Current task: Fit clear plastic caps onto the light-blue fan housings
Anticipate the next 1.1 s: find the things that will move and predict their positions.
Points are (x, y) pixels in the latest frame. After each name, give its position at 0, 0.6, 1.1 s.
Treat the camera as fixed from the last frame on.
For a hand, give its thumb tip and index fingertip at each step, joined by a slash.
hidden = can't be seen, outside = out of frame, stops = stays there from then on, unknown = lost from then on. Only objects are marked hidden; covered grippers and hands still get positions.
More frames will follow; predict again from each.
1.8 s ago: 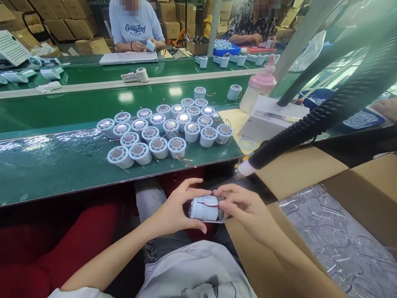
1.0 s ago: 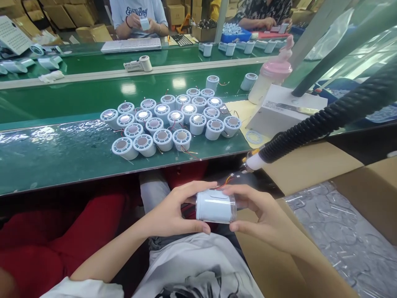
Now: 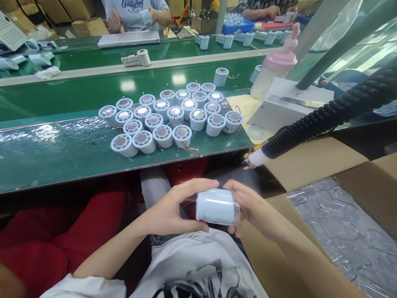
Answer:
left hand: (210, 235)/(218, 184) (209, 226)/(216, 186) (209, 233)/(213, 178)
right hand: (229, 189)/(224, 199) (226, 178)/(224, 223) (222, 219)/(217, 183)

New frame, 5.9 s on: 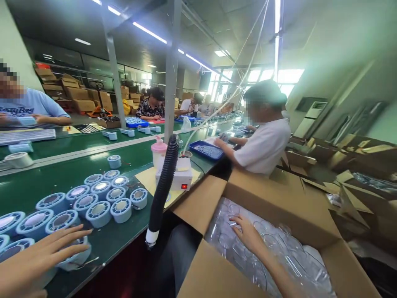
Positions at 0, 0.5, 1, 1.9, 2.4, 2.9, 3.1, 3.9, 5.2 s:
light-blue fan housing: (76, 253) (78, 258) outside outside outside outside outside outside outside

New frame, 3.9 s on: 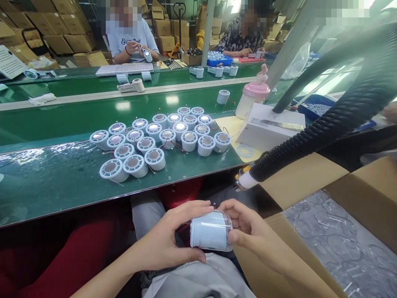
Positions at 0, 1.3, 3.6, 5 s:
light-blue fan housing: (209, 231) (208, 227) (185, 103) (185, 103)
light-blue fan housing: (155, 159) (155, 159) (177, 209) (209, 224)
left hand: (206, 266)/(211, 209) (204, 250)/(206, 206) (178, 185)/(186, 195) (210, 248)/(211, 200)
right hand: (225, 232)/(218, 215) (226, 247)/(217, 208) unknown

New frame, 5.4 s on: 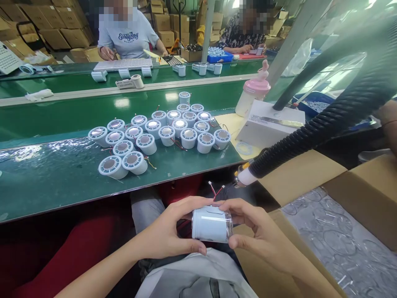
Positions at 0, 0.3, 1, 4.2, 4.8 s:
light-blue fan housing: (210, 224) (209, 225) (212, 228) (168, 94) (168, 94)
light-blue fan housing: (135, 162) (135, 162) (135, 162) (172, 199) (190, 219)
left hand: (208, 257)/(212, 201) (206, 258)/(210, 202) (206, 261)/(214, 206) (168, 175)/(178, 189) (198, 198)/(204, 204)
right hand: (225, 238)/(218, 210) (225, 229)/(218, 210) (225, 203)/(222, 219) unknown

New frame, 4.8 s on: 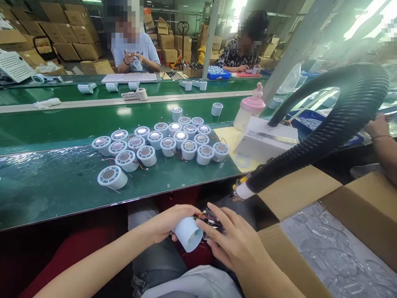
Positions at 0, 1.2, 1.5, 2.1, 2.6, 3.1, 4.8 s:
light-blue fan housing: (189, 233) (207, 226) (209, 232) (211, 237) (212, 239) (213, 243) (172, 108)
clear plastic cap: (213, 228) (222, 230) (226, 236) (228, 240) (229, 243) (231, 247) hidden
left hand: (197, 211)/(203, 217) (210, 246)/(209, 209) (210, 262)/(209, 208) (208, 271)/(214, 215) (207, 274)/(216, 217) (206, 277)/(219, 223) (191, 111)/(188, 107)
right hand: (216, 230)/(200, 217) (221, 243)/(214, 226) (222, 251)/(219, 225) (225, 250)/(219, 224) (227, 228)/(220, 225) (226, 216)/(218, 241) (319, 222)/(315, 213)

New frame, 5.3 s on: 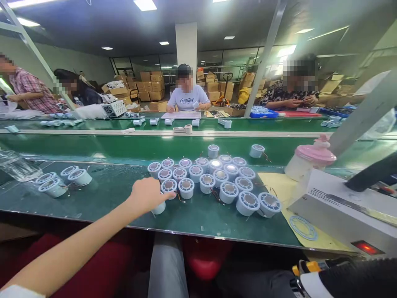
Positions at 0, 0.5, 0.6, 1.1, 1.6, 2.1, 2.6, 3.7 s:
light-blue fan housing: (182, 237) (207, 294) outside outside outside outside outside outside

